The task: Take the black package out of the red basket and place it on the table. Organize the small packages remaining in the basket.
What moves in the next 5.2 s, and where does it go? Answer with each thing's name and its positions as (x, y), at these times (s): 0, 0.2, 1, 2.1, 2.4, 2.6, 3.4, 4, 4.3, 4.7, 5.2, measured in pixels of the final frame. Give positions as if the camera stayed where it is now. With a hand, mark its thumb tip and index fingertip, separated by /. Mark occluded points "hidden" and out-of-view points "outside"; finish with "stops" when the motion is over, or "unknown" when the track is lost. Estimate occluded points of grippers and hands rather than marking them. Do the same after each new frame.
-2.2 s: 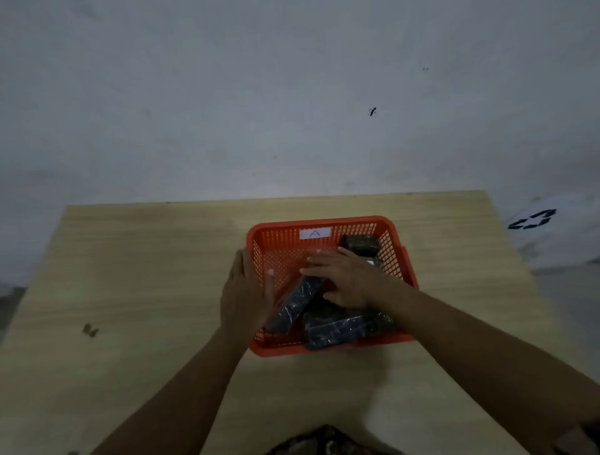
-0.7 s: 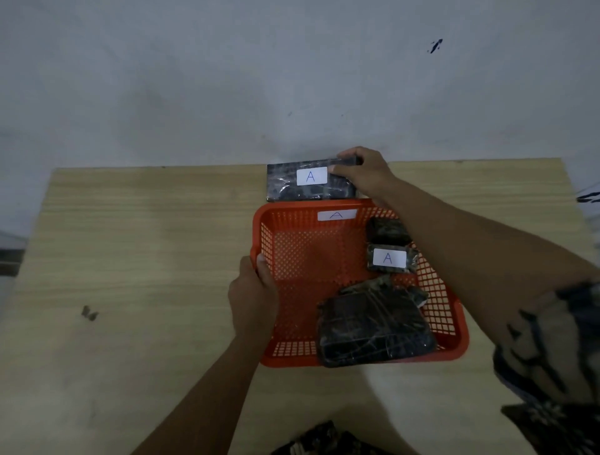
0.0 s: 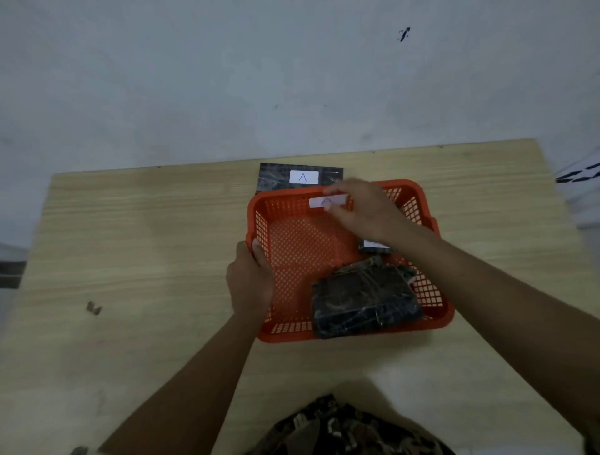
large wide black package: (366, 299) (362, 304) (370, 205) (397, 165) (391, 167) stops
small olive wrapped package: hidden hidden (358, 275) (358, 275) (358, 275) (358, 275) (365, 274) (365, 244) (336, 227) stops
left hand: (254, 240)/(256, 251) (255, 239)/(256, 250) (256, 238)/(258, 250) (256, 239)/(255, 250) (258, 239)/(255, 249) (260, 241)/(251, 239) (363, 291)/(370, 259) (370, 246)/(366, 247) (345, 228)/(339, 231) (348, 231)/(340, 231) (348, 224)/(328, 238)
right hand: (326, 204)/(324, 193) (333, 318)/(318, 274) (391, 190)/(399, 167) (401, 182)/(423, 178) (410, 181)/(412, 189) (424, 186)/(412, 203) (433, 220)/(421, 239) stops

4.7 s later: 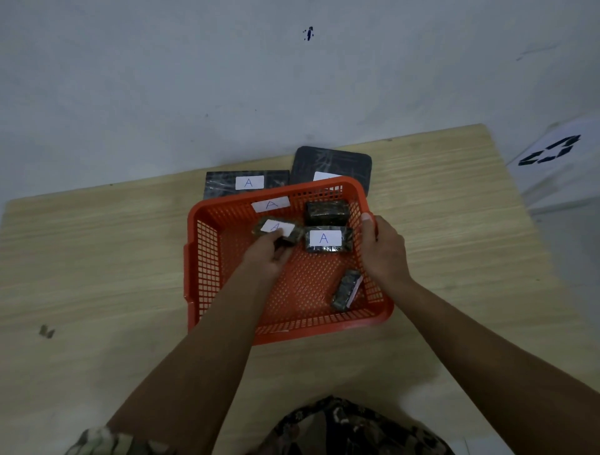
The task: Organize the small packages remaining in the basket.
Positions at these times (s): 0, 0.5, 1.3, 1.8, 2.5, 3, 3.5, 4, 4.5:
small dark wrapped package: (326, 213) (326, 213) (331, 212) (330, 222) (321, 206) (308, 201) (312, 198) (313, 205) (334, 212)
left hand: (288, 232)/(284, 233) (291, 225)/(277, 241) (325, 211)/(315, 205) (331, 227)/(318, 220) (306, 199)/(319, 199) (313, 193)/(311, 186) (323, 199)/(306, 190) (318, 210)/(295, 181) (334, 212)/(333, 199)

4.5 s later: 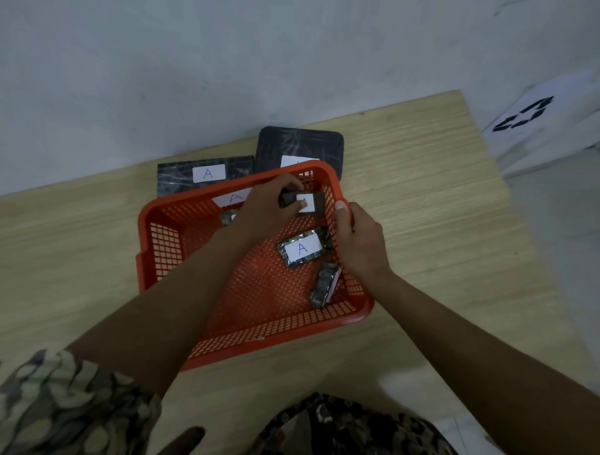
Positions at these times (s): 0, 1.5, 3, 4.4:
small shiny wrapped package: (304, 247) (305, 249) (300, 229) (300, 229)
small gray wrapped package: (325, 284) (325, 284) (282, 264) (257, 238)
left hand: (305, 202)/(303, 187) (303, 268)/(297, 238) (276, 263)/(273, 244) (277, 242)/(262, 209)
right hand: (341, 204)/(338, 226) (342, 201)/(334, 222) (342, 202)/(336, 226) (336, 199)/(329, 214)

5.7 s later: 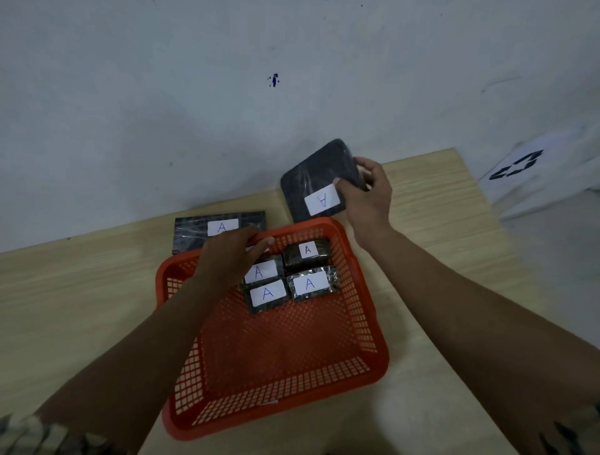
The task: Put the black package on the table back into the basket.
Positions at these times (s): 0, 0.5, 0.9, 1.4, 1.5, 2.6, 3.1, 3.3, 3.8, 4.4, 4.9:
long narrow black package: (219, 228) (219, 228) (219, 228) (219, 228) (219, 228) (229, 225) (221, 236) (217, 238) (211, 232) (173, 235) (213, 342)
large wide black package: (322, 183) (297, 224) (304, 324) (315, 345) (314, 346) (316, 340) stops
left hand: (272, 238)/(258, 237) (246, 243)/(240, 248) (248, 242)/(238, 246) (248, 241)/(239, 244) (249, 241)/(239, 244) (228, 219)/(221, 209) (224, 241)/(204, 233) (218, 243)/(189, 238) (203, 229)/(177, 222) (144, 220)/(145, 204) (216, 308)/(218, 291)
right hand: (336, 183)/(350, 162) (313, 196)/(326, 174) (267, 316)/(267, 279) (270, 333)/(265, 314) (271, 335)/(264, 310) (274, 228)/(279, 219) (279, 234)/(288, 234) (278, 233)/(287, 233) (276, 233)/(286, 232) (279, 235)/(285, 229) (279, 242)/(295, 232)

